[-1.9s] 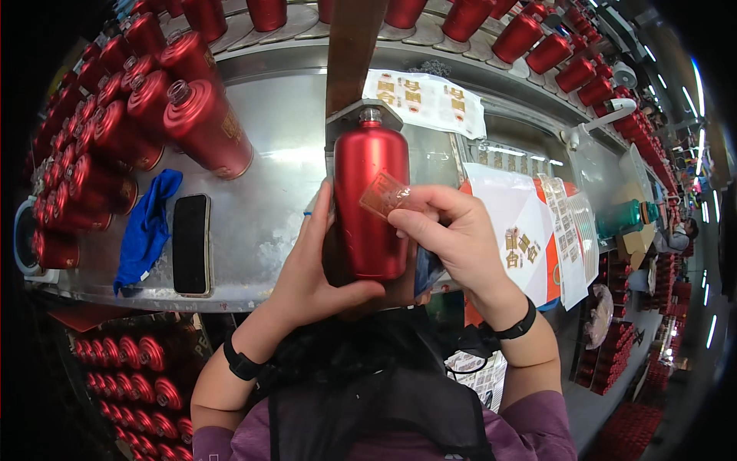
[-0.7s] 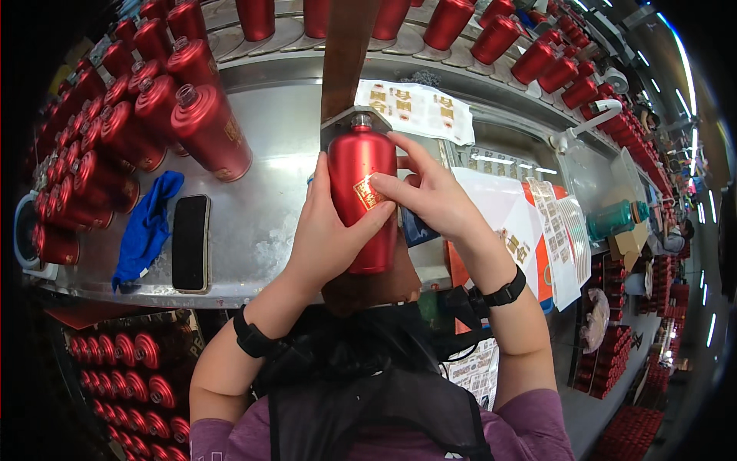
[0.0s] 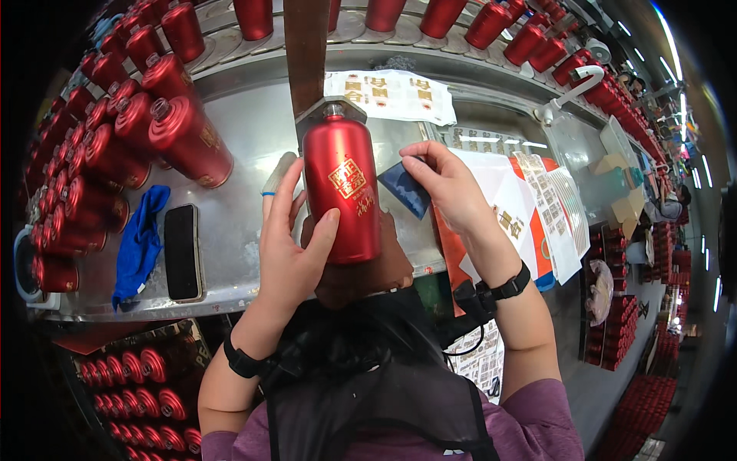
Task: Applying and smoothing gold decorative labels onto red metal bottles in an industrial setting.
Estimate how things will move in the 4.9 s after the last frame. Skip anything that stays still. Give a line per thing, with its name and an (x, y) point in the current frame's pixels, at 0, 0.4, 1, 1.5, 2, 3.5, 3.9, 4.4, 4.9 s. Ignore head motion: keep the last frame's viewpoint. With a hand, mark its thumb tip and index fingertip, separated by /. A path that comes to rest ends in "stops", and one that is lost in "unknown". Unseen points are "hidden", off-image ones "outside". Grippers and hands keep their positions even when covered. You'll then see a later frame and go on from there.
gold label decal: (352, 187) (351, 187) (354, 187) (455, 116) (440, 114) (347, 178) (339, 178) stops
dark blue squeegee: (407, 187) (404, 185) (413, 209) (482, 128) (485, 146) (396, 212) stops
left hand: (331, 211)/(297, 163) (330, 203)/(331, 157) (329, 174)/(348, 132) (322, 204)/(292, 163) (327, 191)/(310, 160) (342, 181)/(333, 157) (333, 180)/(330, 159) (326, 174)/(327, 158) unknown
right hand: (410, 156)/(401, 157) (402, 163)/(397, 155) (367, 165)/(374, 186) (448, 116)/(457, 120) (448, 112)/(449, 116) (352, 164)/(358, 125) (346, 168)/(352, 126) stops

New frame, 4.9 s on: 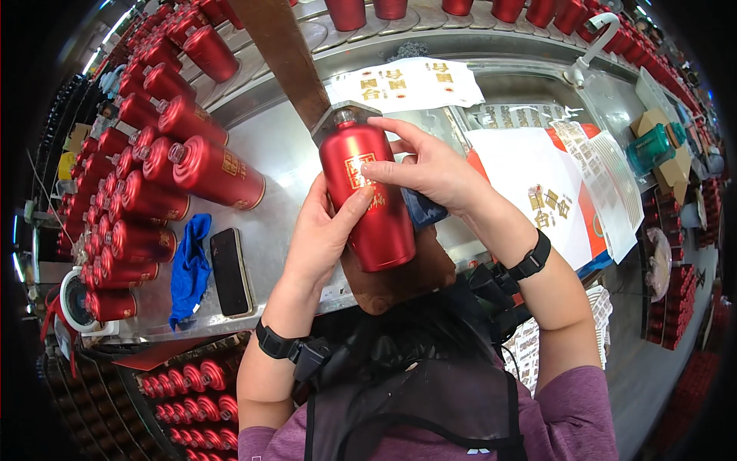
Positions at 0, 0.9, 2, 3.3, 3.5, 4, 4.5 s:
dark blue squeegee: (424, 207) (415, 237) (415, 235) (436, 221) stops
right hand: (368, 170)/(369, 127) (412, 233)/(414, 206) (412, 230)/(413, 203) (386, 192)/(393, 153) (385, 191)/(392, 152) (386, 200)/(390, 151) (382, 193)/(391, 152)

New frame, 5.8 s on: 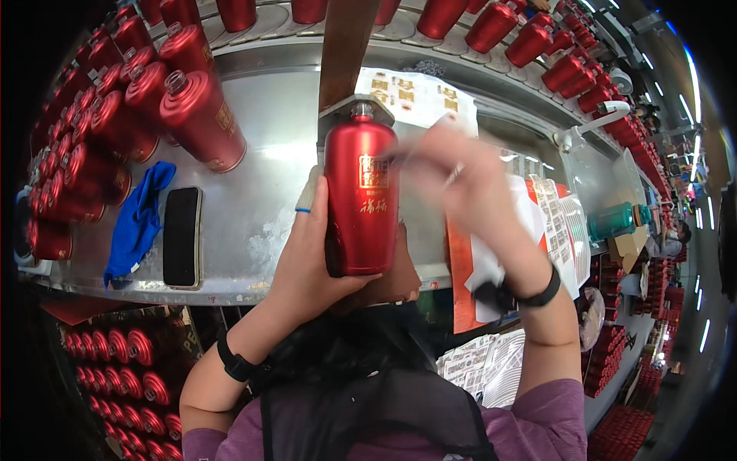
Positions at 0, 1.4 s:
left hand: (370, 272)/(320, 175) (378, 269)/(340, 169)
right hand: (401, 176)/(397, 156) (385, 223)/(377, 207)

